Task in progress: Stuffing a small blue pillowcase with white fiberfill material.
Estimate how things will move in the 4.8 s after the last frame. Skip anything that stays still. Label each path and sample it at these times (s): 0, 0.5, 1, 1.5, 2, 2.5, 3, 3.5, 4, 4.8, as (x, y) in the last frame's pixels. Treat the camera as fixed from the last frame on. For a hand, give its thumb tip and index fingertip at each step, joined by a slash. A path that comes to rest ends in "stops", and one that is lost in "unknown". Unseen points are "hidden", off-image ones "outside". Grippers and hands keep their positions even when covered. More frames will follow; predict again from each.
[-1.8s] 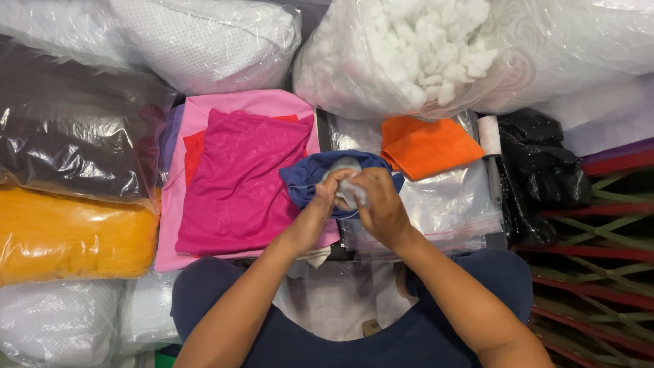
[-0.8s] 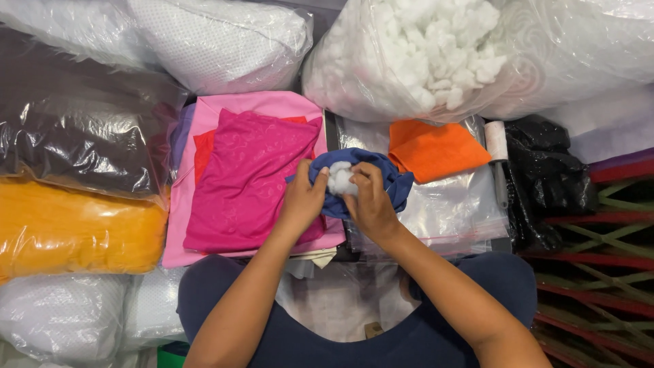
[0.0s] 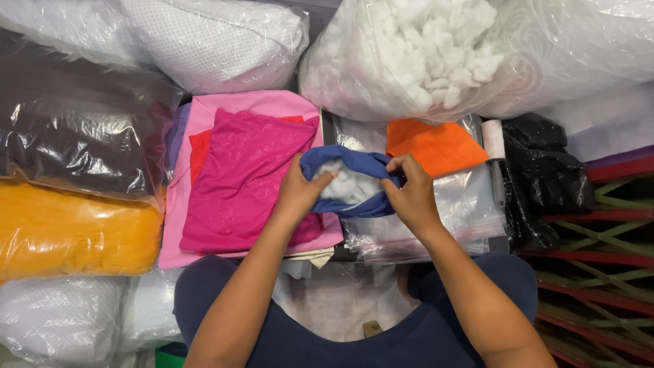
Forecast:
small blue pillowcase: (350, 182) (361, 182) (358, 185) (373, 182) (361, 194) (362, 184) (364, 185) (368, 180) (364, 181) (377, 180)
left hand: (335, 177)/(319, 164) (360, 211)/(349, 172) (346, 207)/(349, 186) (354, 189)/(351, 170) (348, 175)/(333, 150) (335, 163)/(334, 165) (336, 173)/(327, 177) (347, 168)/(343, 169) (341, 159)/(344, 166) (337, 168)/(328, 154)
right hand: (381, 182)/(390, 172) (399, 164)/(404, 162) (386, 198)/(382, 185) (387, 189)/(392, 176) (389, 185)/(385, 174) (374, 183)/(380, 164) (392, 185)/(378, 158) (394, 184)/(383, 166) (362, 206)/(347, 186) (399, 182)/(385, 179)

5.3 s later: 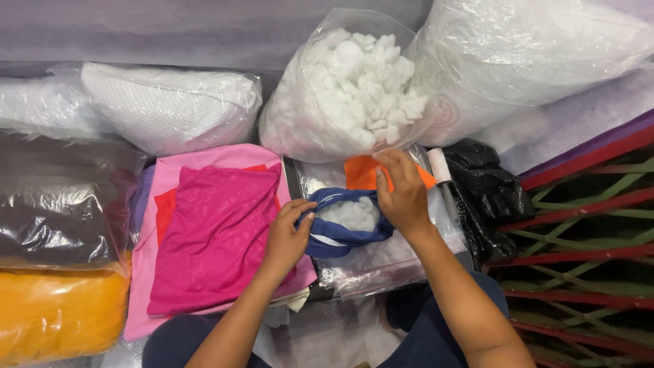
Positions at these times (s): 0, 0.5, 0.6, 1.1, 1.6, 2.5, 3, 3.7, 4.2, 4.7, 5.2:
small blue pillowcase: (346, 221) (340, 218) (341, 218) (345, 218) (345, 218) (334, 223) (335, 221) (336, 219) (340, 218) (347, 224) (347, 224)
clump of white fiberfill: hidden (380, 102) (387, 101) (368, 153) (338, 188) (305, 206) (318, 209) (314, 207) (308, 205) (327, 219) (290, 204)
left hand: (312, 218)/(318, 206) (320, 220)/(319, 201) (320, 220)/(319, 200) (335, 216)/(297, 172) (334, 219)/(338, 195) (275, 206)/(289, 208) (316, 227)/(303, 213) (314, 216)/(303, 200) (316, 219)/(304, 206) (329, 237)/(328, 217) (297, 204)/(303, 191)
right hand: (380, 169)/(373, 157) (376, 110)/(374, 86) (390, 100)/(384, 83) (373, 147)/(373, 150) (329, 208)/(330, 211) (356, 224)/(341, 209) (340, 212)/(351, 205) (343, 215)/(351, 210) (327, 232)/(318, 223) (323, 227)/(324, 189) (375, 184)/(384, 191)

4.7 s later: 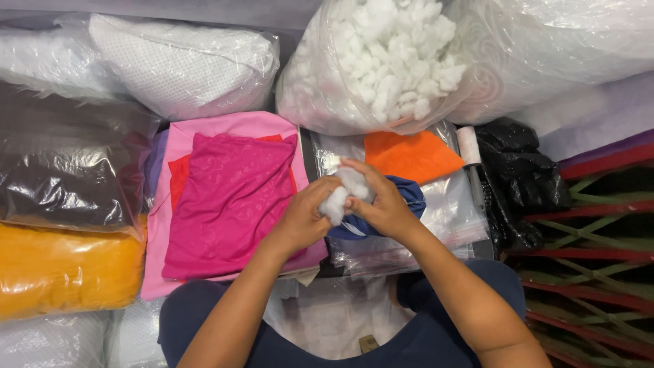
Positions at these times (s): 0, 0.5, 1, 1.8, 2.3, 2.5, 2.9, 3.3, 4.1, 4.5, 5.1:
small blue pillowcase: (378, 206) (378, 206) (368, 200) (357, 198) (372, 189) (372, 189) (360, 184) (352, 189) (359, 192) (350, 190) (347, 191)
clump of white fiberfill: (344, 194) (306, 176) (329, 189) (321, 185) (313, 191) (327, 210) hidden hidden hidden hidden hidden
left hand: (345, 214)/(346, 193) (313, 175)/(320, 163) (343, 202)/(324, 192) (336, 192)/(334, 188) (306, 177)/(317, 175) (325, 205)/(337, 164) (345, 202)/(326, 162) (327, 184)/(325, 185) (319, 179)/(328, 187) (307, 173)/(317, 181) (330, 187)/(307, 175)
right hand: (340, 203)/(344, 163) (400, 160)/(410, 169) (417, 177)/(418, 150) (357, 198)/(352, 192) (341, 218)/(351, 182) (310, 250)/(311, 203) (385, 170)/(377, 160) (383, 186)/(381, 141) (342, 199)/(333, 196) (376, 174)/(394, 147) (375, 190)/(384, 184)

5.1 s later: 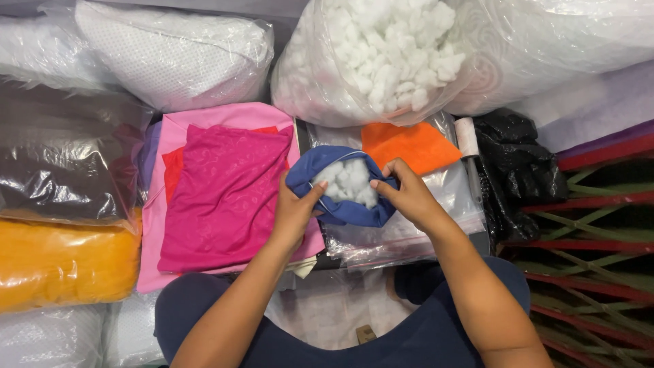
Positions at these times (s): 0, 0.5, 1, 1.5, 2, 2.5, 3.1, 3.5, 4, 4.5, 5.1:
small blue pillowcase: (342, 186) (335, 184) (335, 179) (336, 174) (346, 184) (333, 211) (339, 194) (339, 189) (334, 185) (332, 186) (328, 185)
clump of white fiberfill: hidden hidden hidden hidden hidden hidden hidden hidden (422, 60) (424, 69) (428, 80)
left hand: (326, 182)/(304, 170) (307, 175)/(297, 166) (319, 178)/(296, 150) (319, 182)/(287, 149) (324, 183)/(318, 175) (331, 158)/(333, 165) (348, 186)/(337, 158) (321, 157)/(325, 152) (309, 151)/(318, 147) stops
right hand: (373, 184)/(382, 178) (368, 193)/(373, 176) (368, 189)/(383, 166) (372, 190)/(384, 162) (389, 167)/(408, 138) (364, 158)/(374, 138) (382, 153)/(383, 154) (404, 108)/(412, 96) (413, 63)/(413, 49) (433, 42)/(433, 44) (448, 40)/(430, 67)

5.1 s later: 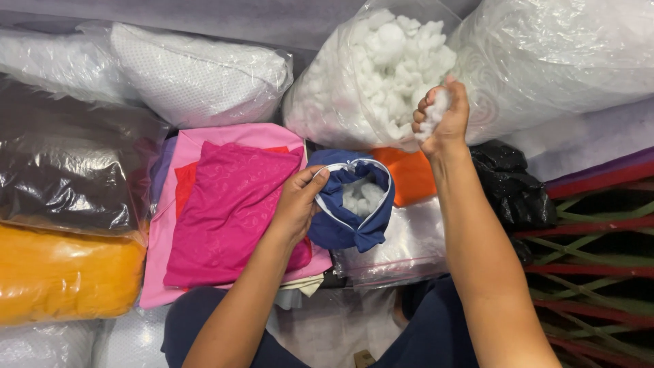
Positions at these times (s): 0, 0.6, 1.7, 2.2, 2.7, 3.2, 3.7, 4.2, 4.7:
small blue pillowcase: (349, 200) (337, 207) (343, 206) (345, 202) (344, 202) (343, 202) (343, 203) (339, 202) (333, 205)
clump of white fiberfill: (433, 112) (347, 175) hidden hidden hidden hidden hidden hidden hidden
clump of white fiberfill: hidden hidden hidden (439, 98) (417, 115) (430, 109) (424, 111) (408, 134) (342, 193)
left hand: (324, 172)/(332, 170) (314, 170)/(322, 161) (318, 176)/(322, 163) (318, 171)/(323, 160) (316, 171)/(322, 160) (315, 172)/(321, 161) (315, 172)/(320, 161) (315, 174)/(324, 161) (311, 172)/(315, 156)
right hand: (451, 80)/(435, 101) (333, 186)/(342, 155) (421, 117)/(430, 101) (445, 102)/(436, 83) (407, 108)/(410, 90) (449, 87)/(442, 93) (421, 83)/(428, 86) (445, 75)/(434, 111) (339, 189)/(341, 171)

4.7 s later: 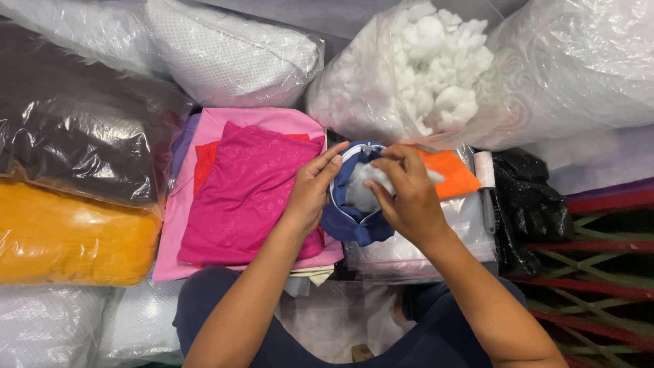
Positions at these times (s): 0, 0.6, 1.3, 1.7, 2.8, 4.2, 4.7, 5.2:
small blue pillowcase: (356, 196) (356, 195) (355, 193) (358, 197) (371, 191) (367, 192) stops
clump of white fiberfill: hidden hidden hidden hidden (462, 104) (458, 98) (476, 82) (415, 128)
left hand: (338, 160)/(342, 145) (336, 162)/(342, 153) (332, 160)/(339, 152) (338, 162)/(341, 156) (361, 172)/(358, 167) (354, 159)/(353, 158) (349, 162)/(353, 162) (352, 166)/(349, 157)
right hand: (367, 180)/(372, 162) (385, 170)/(377, 167) (354, 205)/(339, 200) (386, 193)/(392, 186) (426, 139)/(424, 131) (459, 97)/(460, 79) (491, 64)/(488, 63) (409, 128)/(408, 105)

